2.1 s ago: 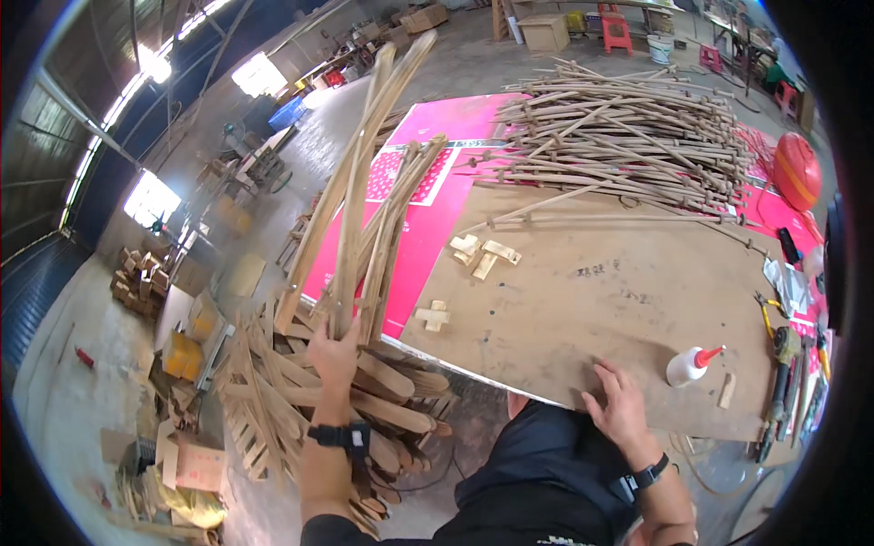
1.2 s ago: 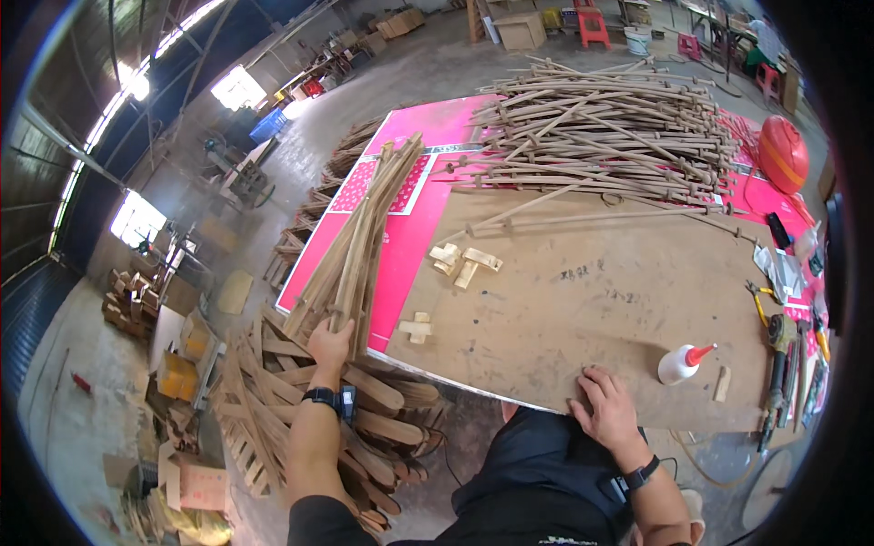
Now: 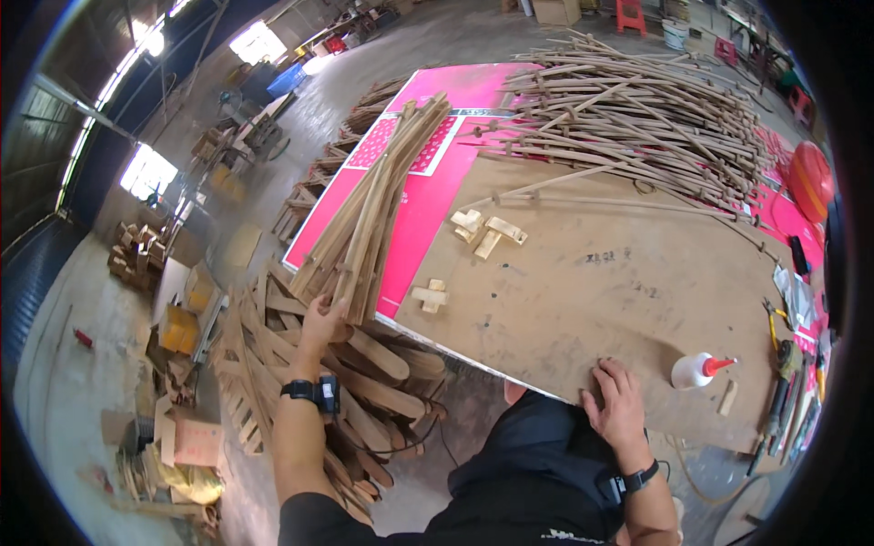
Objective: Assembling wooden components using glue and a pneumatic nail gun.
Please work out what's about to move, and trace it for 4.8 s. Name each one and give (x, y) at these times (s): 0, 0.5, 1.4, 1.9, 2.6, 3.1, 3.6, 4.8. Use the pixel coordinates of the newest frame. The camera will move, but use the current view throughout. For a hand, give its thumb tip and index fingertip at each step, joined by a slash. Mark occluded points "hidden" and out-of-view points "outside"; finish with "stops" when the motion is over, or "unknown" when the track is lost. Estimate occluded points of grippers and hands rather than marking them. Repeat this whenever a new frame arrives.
crossed pair of wooden slats: hidden hidden (252, 352) (246, 372) (215, 354) (252, 216) (358, 153) (387, 157)
left hand: (344, 302)/(326, 296) (319, 359)/(313, 357) (294, 378)/(282, 378) (262, 420)/(262, 430) (230, 389)/(236, 392) (323, 307)/(315, 306) (409, 261)/(395, 255) (441, 260)/(421, 254)
right hand: (588, 396)/(598, 372) (595, 392)/(603, 368) (601, 389)/(608, 367) (597, 387)/(603, 364) (638, 522)/(646, 522) outside outside outside/(586, 533)

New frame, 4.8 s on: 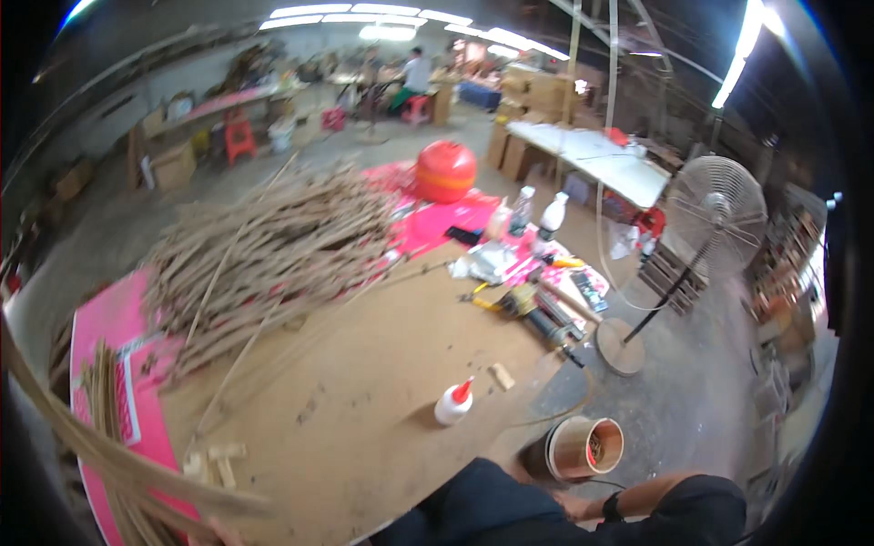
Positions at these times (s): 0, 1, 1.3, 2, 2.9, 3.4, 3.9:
crossed pair of wooden slats: (102, 453) (87, 398) (168, 443) (235, 483) (160, 415) (194, 414) (206, 441)
left hand: (212, 515)/(196, 519) (233, 517)/(217, 520) (223, 508)/(213, 517) (241, 527)/(230, 533) (246, 519)/(229, 524) (273, 522)/(256, 533) (285, 541)/(262, 540)
right hand: (562, 515)/(552, 503) outside/(563, 542) outside (546, 455)/(545, 451) outside (539, 395)/(525, 403) (499, 371)/(490, 376)

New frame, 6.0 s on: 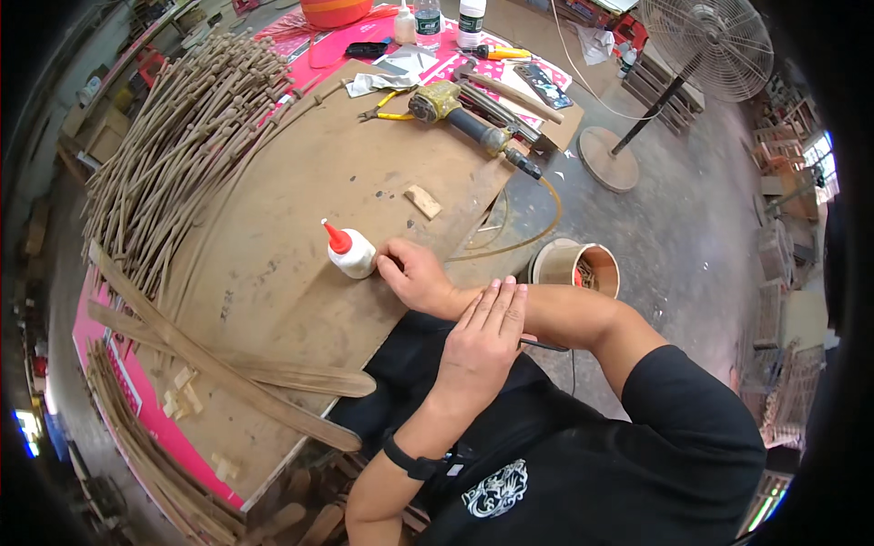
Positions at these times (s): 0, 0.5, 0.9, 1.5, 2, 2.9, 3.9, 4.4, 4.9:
left hand: (523, 342)/(523, 287) (529, 334)/(546, 294) (538, 354)/(559, 320) (533, 343)/(541, 311) (535, 329)/(531, 315) (512, 339)/(512, 311) (533, 348)/(543, 334) (532, 337)/(541, 321) (522, 324)/(535, 295)
right hand: (379, 261)/(382, 262) (393, 253)/(399, 252) (398, 222)/(395, 234) (397, 220)/(394, 229) (391, 226)/(392, 233) (386, 233)/(388, 235) (387, 216)/(390, 215) (383, 210)/(383, 219) (397, 215)/(396, 224)

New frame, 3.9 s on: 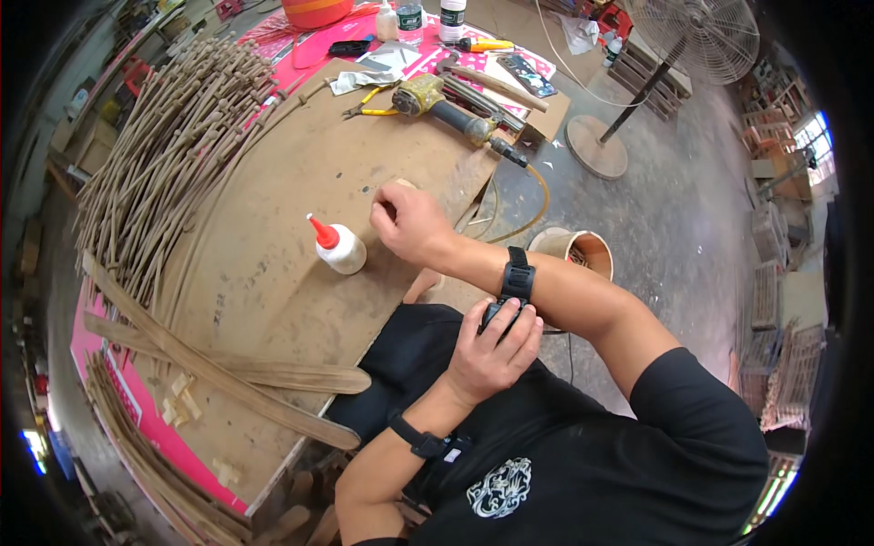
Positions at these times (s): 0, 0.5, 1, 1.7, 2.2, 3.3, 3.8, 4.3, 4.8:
left hand: (527, 335)/(536, 320) (526, 324)/(534, 308) (514, 312)/(526, 281) (503, 306)/(513, 272) (500, 308)/(516, 276) (510, 324)/(506, 302) (482, 276)/(498, 264) (488, 293)/(501, 279) (503, 310)/(517, 299)
right hand: (375, 210)/(377, 209) (370, 204)/(370, 214) (384, 209)/(384, 218) (391, 205)/(390, 213) (389, 212)/(391, 224) (374, 186)/(375, 189) (362, 176)/(357, 185) (344, 207)/(339, 218) (311, 320)/(313, 337)

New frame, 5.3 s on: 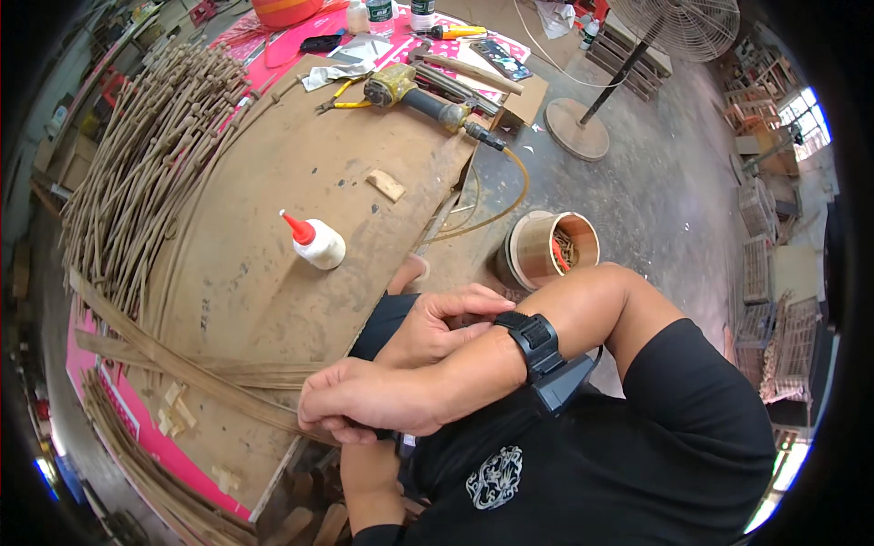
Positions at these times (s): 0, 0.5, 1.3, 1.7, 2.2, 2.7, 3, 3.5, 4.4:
crossed pair of wooden slats: (188, 373) (188, 373) (188, 373) (188, 373) (188, 373) (188, 373) (188, 373) (191, 374) (226, 316)
white glue bottle with red nozzle: (317, 243) (317, 243) (317, 243) (317, 243) (317, 243) (317, 243) (317, 243) (337, 235) (390, 267)
left hand: (491, 330)/(505, 307) (498, 344)/(516, 324) (507, 349)/(495, 331) (482, 366)/(482, 332) (481, 338)/(492, 320) (492, 360)/(473, 306) (338, 411)/(327, 387) (208, 391)/(195, 348) (261, 330)/(225, 277)
right hand: (299, 414)/(312, 427) (317, 450)/(331, 458) (303, 437)/(315, 448) (279, 393)/(287, 406) (262, 292)/(266, 302) (264, 288)/(272, 295) (378, 244)/(359, 211) (350, 271)/(331, 218) (394, 287)/(378, 250)

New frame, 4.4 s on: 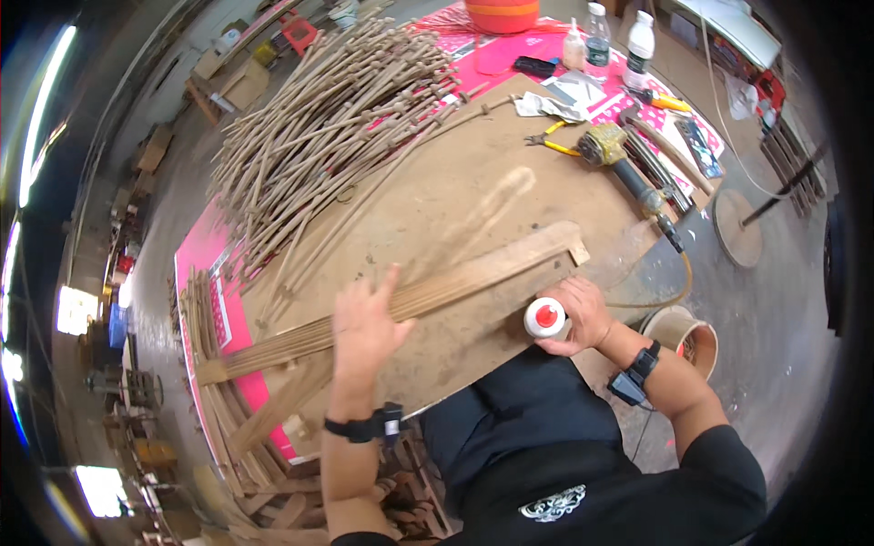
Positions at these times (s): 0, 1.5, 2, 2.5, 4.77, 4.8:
crossed pair of wooden slats: (389, 307) (429, 319) (413, 314) (417, 312) stops
white glue bottle with red nozzle: (545, 318) (570, 303) (572, 300) (544, 292) stops
thin wooden rod with spacers: (358, 218) (358, 218) (358, 218) (358, 218) (416, 331) (415, 332)
left hand: (407, 324)/(395, 265) (462, 332)/(431, 296) (437, 336)/(409, 302) (427, 333)/(404, 303) (412, 345)/(404, 336) (411, 345)/(403, 336)
right hand: (541, 340)/(544, 303) (556, 327)/(562, 290) (556, 325)/(563, 288) (540, 321)/(545, 285) stops

